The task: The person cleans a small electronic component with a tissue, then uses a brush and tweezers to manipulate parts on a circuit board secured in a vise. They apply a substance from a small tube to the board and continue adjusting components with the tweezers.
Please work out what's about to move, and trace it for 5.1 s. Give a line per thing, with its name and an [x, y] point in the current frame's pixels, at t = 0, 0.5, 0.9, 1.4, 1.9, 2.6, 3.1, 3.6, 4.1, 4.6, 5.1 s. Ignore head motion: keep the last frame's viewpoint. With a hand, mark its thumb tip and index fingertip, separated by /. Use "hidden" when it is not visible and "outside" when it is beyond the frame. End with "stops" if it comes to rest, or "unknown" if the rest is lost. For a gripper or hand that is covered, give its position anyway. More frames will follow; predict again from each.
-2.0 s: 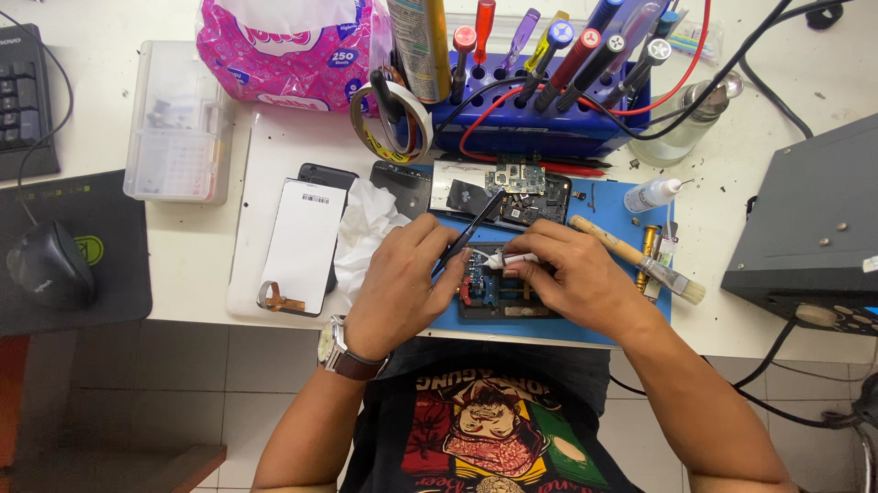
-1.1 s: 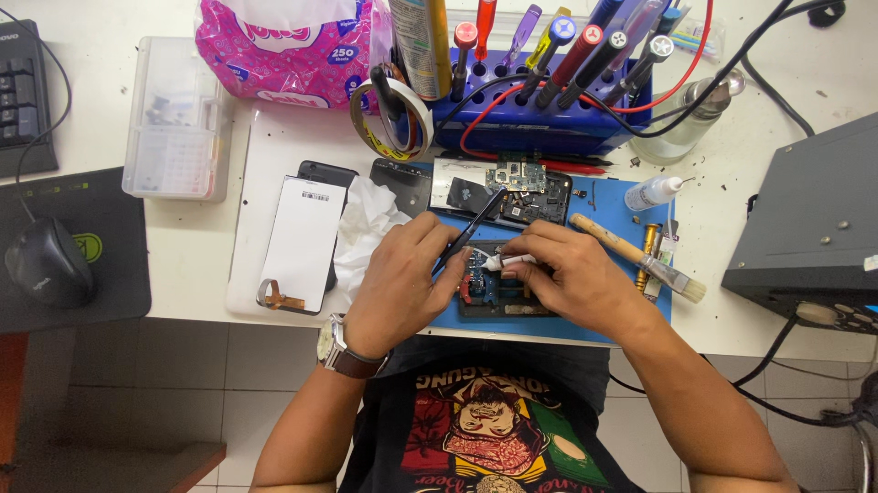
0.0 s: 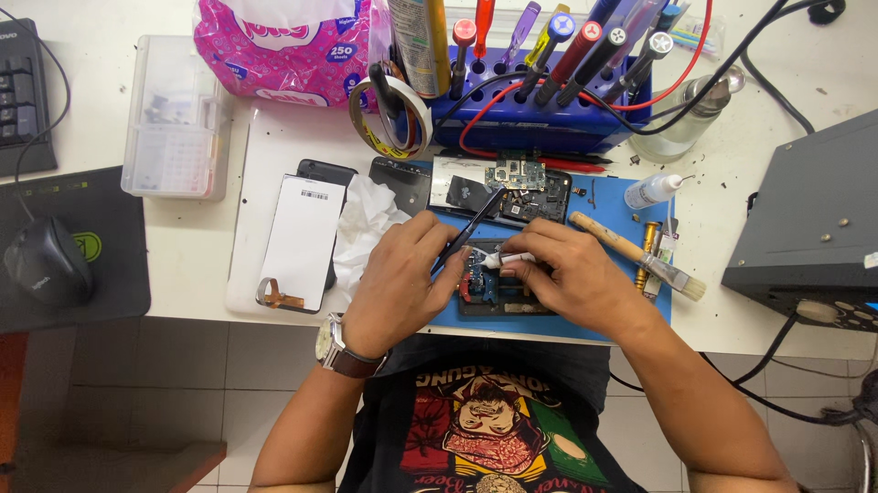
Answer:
dark blue tweezers: [468, 229] [471, 214] [508, 210] [526, 227] [539, 242] [576, 254] [575, 254] [521, 221] [519, 236] [505, 231] [489, 221]
small white squeeze bottle: [509, 259] [539, 254] [626, 233] [634, 213] [625, 210] stops
left hand: [465, 251]/[462, 242] [480, 237]/[487, 216] [513, 232]/[522, 206] [533, 244]/[545, 221] [560, 239]/[574, 222] [604, 252]/[615, 241] [605, 259]/[618, 245] [551, 238]/[561, 211] [531, 257]/[552, 225] [522, 250]/[537, 222] [503, 238]/[512, 211]
right hand: [504, 263]/[502, 254] [539, 265]/[540, 244] [622, 241]/[624, 213] [625, 217]/[640, 198] [612, 219]/[638, 206] [686, 268]/[728, 241] [670, 287]/[672, 275] [664, 271]/[671, 259] [554, 253]/[547, 238] [538, 250]/[529, 240] [544, 236]/[539, 227]

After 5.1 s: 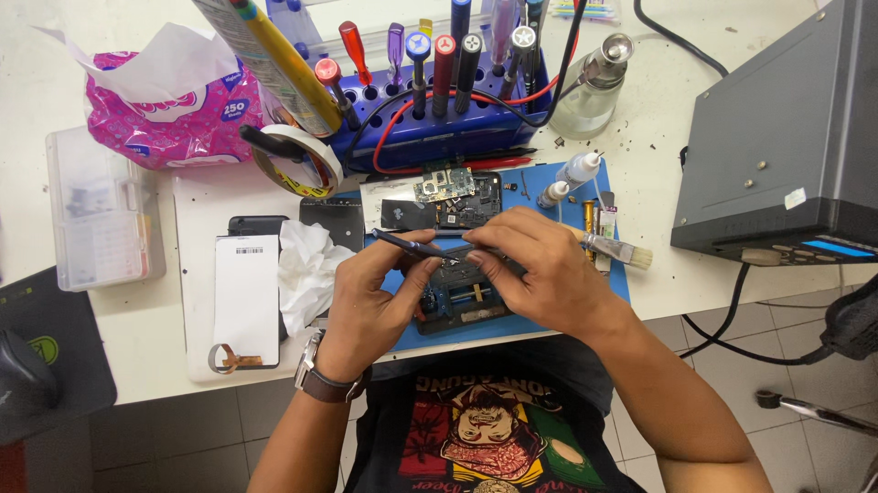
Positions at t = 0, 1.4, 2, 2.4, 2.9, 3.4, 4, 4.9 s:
right hand: [471, 249]/[465, 241] [482, 257]/[478, 249] [485, 255]/[482, 245] [485, 252]/[482, 244] [489, 253]/[487, 245] stops

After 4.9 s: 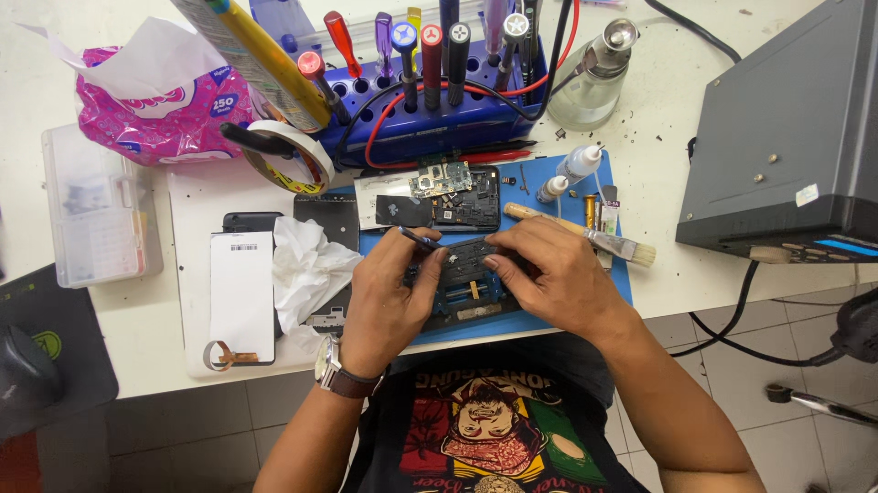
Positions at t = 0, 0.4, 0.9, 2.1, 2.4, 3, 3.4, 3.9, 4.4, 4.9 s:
dark blue tweezers: [424, 241] [413, 236] [428, 238] [431, 241] [409, 234] [368, 226] stops
left hand: [440, 250]/[441, 235] [435, 245]/[433, 231] [444, 249]/[447, 231] [449, 248]/[445, 241] [433, 242]/[426, 231] [387, 225]/[387, 226] stops
right hand: [487, 253]/[485, 243] [486, 254]/[484, 244] [487, 255]/[485, 245] [488, 254]/[486, 244] [485, 253]/[483, 243] [445, 263]/[451, 237] [431, 253]/[437, 242] [430, 251]/[435, 247] stops

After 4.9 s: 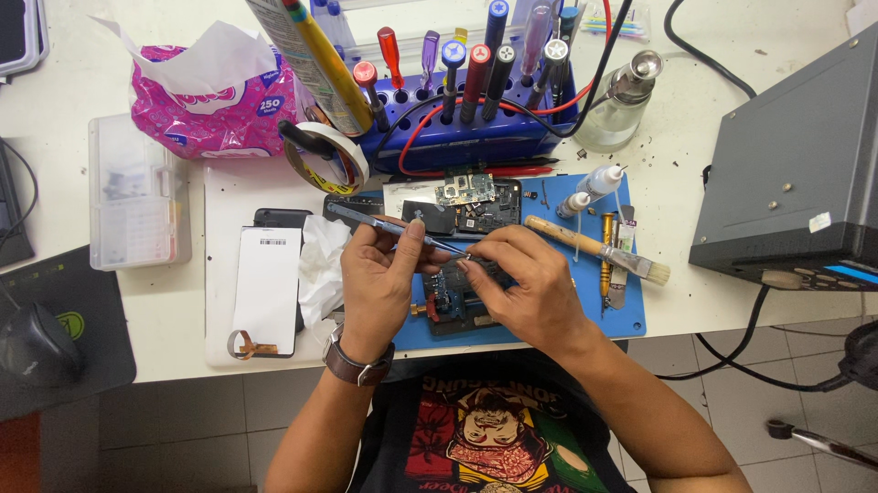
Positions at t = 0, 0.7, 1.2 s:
left hand: [418, 227]/[420, 228] [417, 234]/[413, 213] [422, 238]/[411, 201]

